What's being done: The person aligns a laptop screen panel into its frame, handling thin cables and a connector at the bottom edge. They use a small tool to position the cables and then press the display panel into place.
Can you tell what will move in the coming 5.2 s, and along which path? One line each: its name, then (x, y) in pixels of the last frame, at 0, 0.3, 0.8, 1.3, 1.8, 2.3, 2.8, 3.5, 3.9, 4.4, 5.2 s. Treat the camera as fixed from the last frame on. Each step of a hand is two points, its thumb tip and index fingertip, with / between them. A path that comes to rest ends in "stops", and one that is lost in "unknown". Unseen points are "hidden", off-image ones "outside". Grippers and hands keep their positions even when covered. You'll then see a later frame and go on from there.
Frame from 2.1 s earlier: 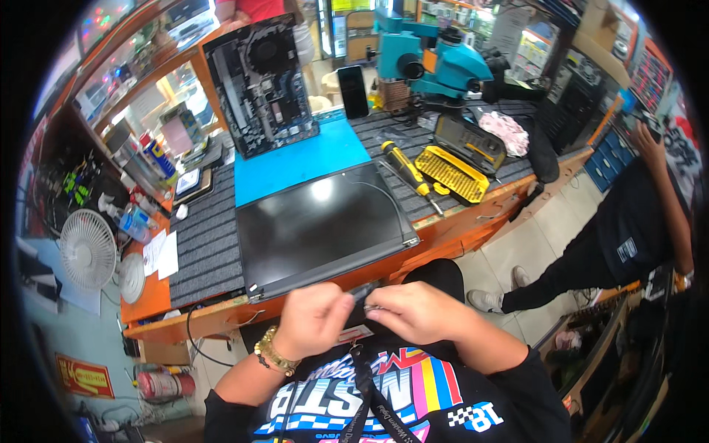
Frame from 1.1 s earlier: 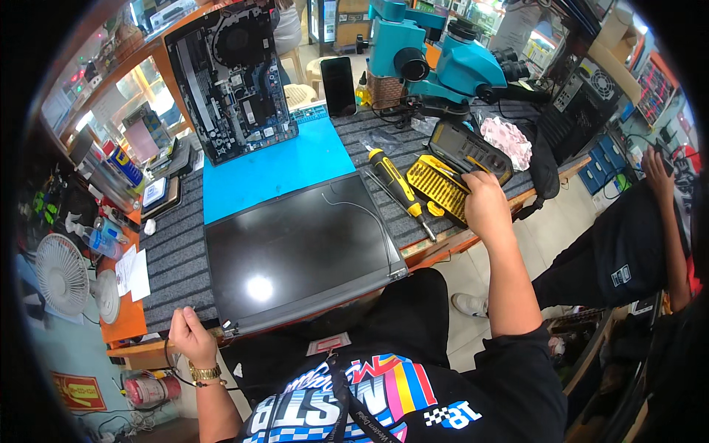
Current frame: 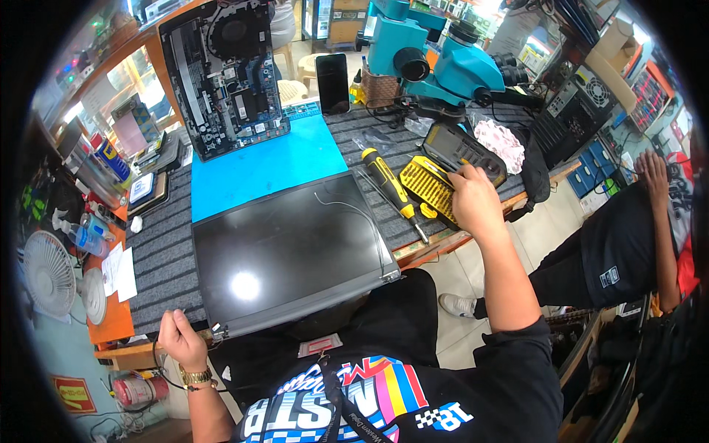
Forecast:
black and yellow screwdriver bit case: (449, 175) (449, 175) (449, 175) (449, 175) (449, 175) (449, 179) (438, 188) (437, 178) (444, 184) stops
left hand: (174, 310)/(179, 327) (172, 310)/(178, 327) (300, 331)/(288, 335) (265, 314)/(251, 323) (158, 295)/(168, 307) (167, 296)/(175, 310) (173, 298)/(178, 312) (176, 297)/(180, 311) (178, 301)/(183, 312) (178, 300)/(185, 311) (182, 305)/(186, 316)
right hand: (460, 189)/(452, 177) (433, 178)/(440, 180) (329, 346)/(307, 316) (450, 234)/(452, 222) (470, 211)/(473, 204) (476, 220)/(474, 206) (467, 191)/(475, 171) (433, 194)/(438, 175) (402, 271)/(405, 260) (399, 274)/(402, 271) (398, 282)/(404, 278)

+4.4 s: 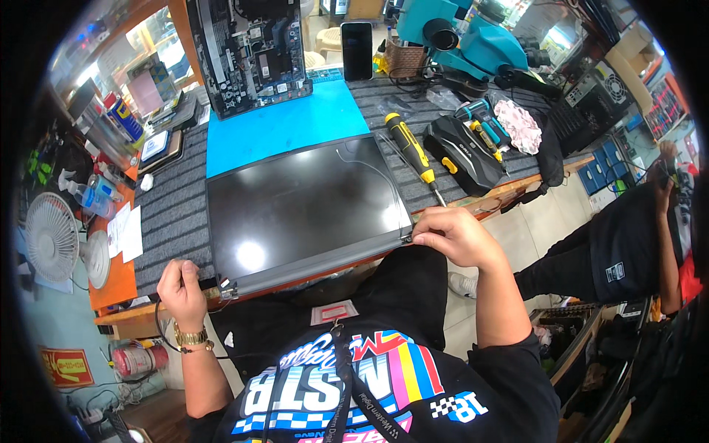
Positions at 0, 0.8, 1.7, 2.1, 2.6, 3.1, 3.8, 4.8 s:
laptop screen panel: (306, 213) (306, 211) (303, 208) (302, 205) (307, 206) (308, 205) (306, 202) (471, 228)
left hand: (186, 259)/(191, 272) (189, 265)/(192, 276) (215, 301)/(208, 296) (211, 298)/(207, 296) (209, 298)/(205, 297) (212, 297)/(206, 296) (204, 284)/(198, 287) (166, 251)/(162, 244)
right hand: (416, 239)/(418, 236) (414, 247)/(420, 244) (406, 244)/(406, 240) (401, 239)/(403, 237) (407, 246)/(409, 242) (406, 244)/(406, 238) (394, 246)/(397, 241) (628, 198)/(623, 190)

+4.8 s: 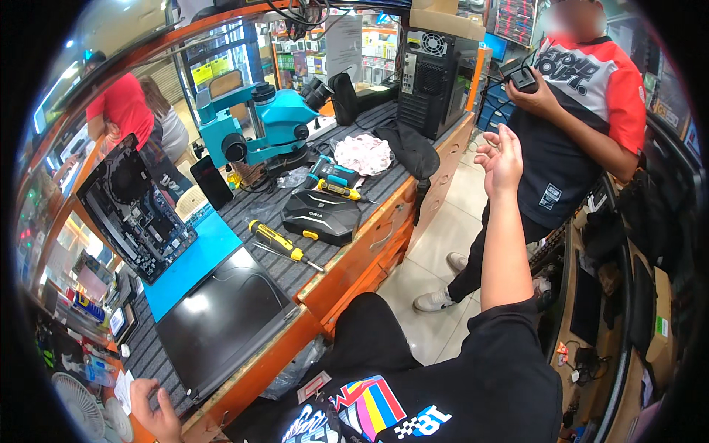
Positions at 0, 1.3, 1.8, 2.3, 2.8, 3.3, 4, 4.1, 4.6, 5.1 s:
left hand: (156, 391)/(151, 388) (310, 360)/(299, 331) (367, 349)/(369, 311) (354, 357)/(355, 321) (230, 363)/(213, 338) (153, 393)/(151, 386) (166, 391)/(160, 381) stops
right hand: (497, 128)/(491, 125) (529, 212)/(462, 192) (491, 252)/(451, 210) (488, 254)/(447, 215) (416, 268)/(389, 255) (373, 336)/(380, 352) (379, 338)/(383, 357) (374, 338)/(382, 357) (373, 325)/(381, 346) (380, 325)/(384, 347)

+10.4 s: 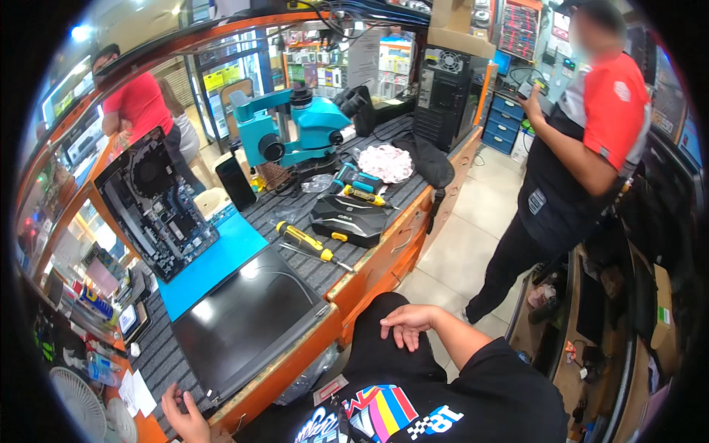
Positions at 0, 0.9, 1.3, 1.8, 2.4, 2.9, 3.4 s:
left hand: (183, 395)/(173, 386) (197, 402)/(190, 393) (221, 404)/(215, 402) (224, 404)/(218, 401) (226, 405)/(220, 403) (221, 405)/(217, 404) (180, 383)/(178, 378)
right hand: (381, 321)/(384, 338) (380, 312)/(375, 314) (342, 304)/(336, 298) (343, 301)/(339, 298) (342, 305)/(338, 301) (337, 307)/(332, 302) (328, 293)/(324, 280)

